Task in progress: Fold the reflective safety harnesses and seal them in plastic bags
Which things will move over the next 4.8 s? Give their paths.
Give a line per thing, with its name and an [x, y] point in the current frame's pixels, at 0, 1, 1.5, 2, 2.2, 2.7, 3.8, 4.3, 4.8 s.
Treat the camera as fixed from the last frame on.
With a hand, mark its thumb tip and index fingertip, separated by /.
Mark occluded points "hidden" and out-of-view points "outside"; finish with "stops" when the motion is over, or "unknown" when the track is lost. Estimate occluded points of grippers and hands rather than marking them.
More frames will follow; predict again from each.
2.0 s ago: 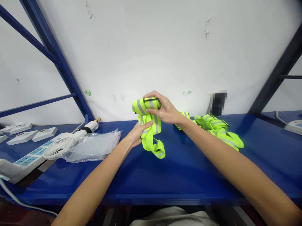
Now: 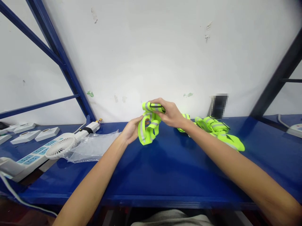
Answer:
neon yellow reflective harness: [151, 121] [154, 114] [153, 116] [149, 127] [148, 129] [148, 132] [155, 129] [164, 122] [163, 118]
left hand: [145, 116]/[149, 118] [151, 120]/[151, 118] [153, 122]/[154, 122] [155, 123]/[154, 126] [153, 121]/[153, 124] [148, 117]/[152, 125] unknown
right hand: [157, 112]/[150, 105] [156, 100]/[161, 90] [155, 101]/[160, 91] [155, 116]/[147, 110] [155, 120]/[146, 116] [151, 127]/[145, 123] [158, 123]/[159, 122] [165, 118]/[169, 114] [169, 115]/[175, 110]

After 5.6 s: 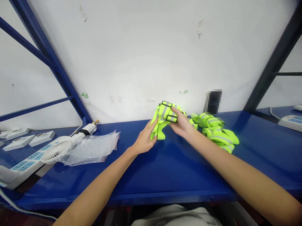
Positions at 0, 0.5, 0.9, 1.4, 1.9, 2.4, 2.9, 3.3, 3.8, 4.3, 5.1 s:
neon yellow reflective harness: [164, 117] [166, 117] [162, 120] [161, 122] [156, 126] [156, 129] [159, 129] [159, 128] [160, 133] [156, 132] [157, 136]
left hand: [158, 137]/[159, 119] [163, 133]/[161, 121] [158, 123]/[159, 128] [162, 130]/[161, 134] [157, 131]/[156, 125] [155, 133]/[157, 128] [154, 132]/[153, 120] [152, 128]/[160, 129] [159, 131]/[159, 126] [153, 124]/[154, 127] [161, 137]/[157, 131]

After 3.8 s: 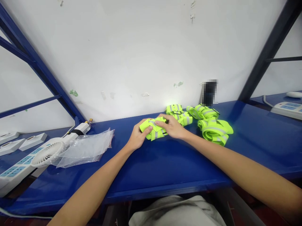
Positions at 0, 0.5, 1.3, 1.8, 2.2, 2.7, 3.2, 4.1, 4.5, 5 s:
neon yellow reflective harness: [154, 128] [150, 128] [151, 132] [151, 135] [151, 133] [151, 134] [149, 132] [149, 131] [146, 132] [146, 134]
left hand: [152, 127]/[153, 121] [146, 119]/[147, 123] [155, 133]/[151, 126] [147, 123]/[150, 127] [145, 122]/[145, 127] [148, 122]/[147, 127] [147, 120]/[146, 125] [145, 118]/[144, 124] stops
right hand: [154, 121]/[156, 125] [148, 134]/[154, 126] [150, 138]/[152, 131] [148, 140]/[151, 131] [150, 138]/[148, 125] [155, 132]/[150, 132] [158, 133]/[156, 136] [159, 127]/[159, 130] [156, 134]/[150, 132] [157, 136]/[150, 136]

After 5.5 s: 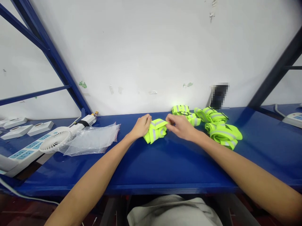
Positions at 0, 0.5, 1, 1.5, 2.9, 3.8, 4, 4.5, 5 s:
neon yellow reflective harness: [155, 130] [154, 131] [155, 131] [156, 132] [158, 131] stops
left hand: [151, 116]/[150, 123] [151, 117]/[149, 124] [152, 117]/[151, 123] [153, 117]/[152, 124] [158, 123]/[157, 126] [166, 135]/[164, 125] [166, 137]/[162, 126] [164, 133]/[159, 128] [163, 131]/[163, 122]
right hand: [167, 124]/[171, 126] [164, 127]/[161, 123] [164, 124]/[167, 129] [160, 128]/[160, 119] [160, 126]/[157, 123] [161, 129]/[163, 128] [160, 128]/[159, 126] [160, 126]/[161, 131] [160, 130]/[156, 128]

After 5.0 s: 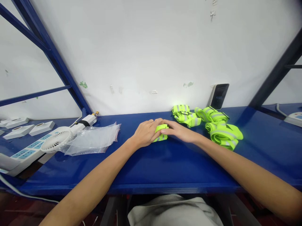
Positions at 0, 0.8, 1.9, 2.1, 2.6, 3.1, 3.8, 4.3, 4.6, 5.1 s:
neon yellow reflective harness: [160, 132] [158, 134] [162, 119] [163, 123] [163, 123] [159, 125] [159, 126] [159, 126] [159, 124] [154, 128]
clear plastic bag: [92, 139] [92, 139] [145, 123] [141, 120] [139, 118] [138, 118] [137, 120] [137, 119] [136, 118] [132, 125]
left hand: [163, 131]/[163, 122] [154, 121]/[149, 114] [156, 128]/[153, 133] [152, 122]/[153, 126] [153, 124]/[152, 127] [151, 120]/[150, 125] [150, 120]/[149, 126] [152, 124]/[151, 128] [156, 126]/[155, 126] [150, 136]/[150, 118]
right hand: [160, 129]/[156, 128] [160, 125]/[161, 129] [169, 111]/[163, 115] [168, 115]/[167, 120] [167, 115]/[169, 122] [162, 122]/[160, 119] [160, 125]/[155, 122] [159, 126]/[154, 122] [162, 121]/[155, 117] [159, 134]/[154, 121]

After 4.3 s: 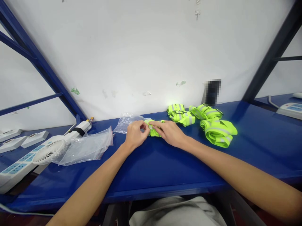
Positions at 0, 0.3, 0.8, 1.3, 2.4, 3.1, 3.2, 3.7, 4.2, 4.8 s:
neon yellow reflective harness: [154, 127] [153, 126] [148, 131] [151, 132] [151, 132] [151, 132] [150, 133] [151, 130] [152, 132] [148, 130]
clear plastic bag: [129, 124] [128, 122] [124, 129] [127, 129] [132, 128] [134, 127] [132, 129] [128, 130] [135, 131] [136, 129]
left hand: [147, 126]/[146, 130] [150, 128]/[149, 129] [145, 139]/[144, 121] [144, 136]/[147, 125] [149, 138]/[151, 124] [153, 140]/[150, 128] [153, 138]/[150, 127] [149, 134]/[150, 121] [156, 139]/[153, 129] [151, 136]/[150, 119]
right hand: [154, 128]/[148, 124] [156, 123]/[149, 119] [154, 136]/[148, 124] [153, 141]/[149, 128] [156, 136]/[149, 128] [155, 136]/[149, 131] [154, 136]/[149, 131] [157, 132]/[148, 127] [150, 136]/[147, 130] [155, 133]/[152, 131]

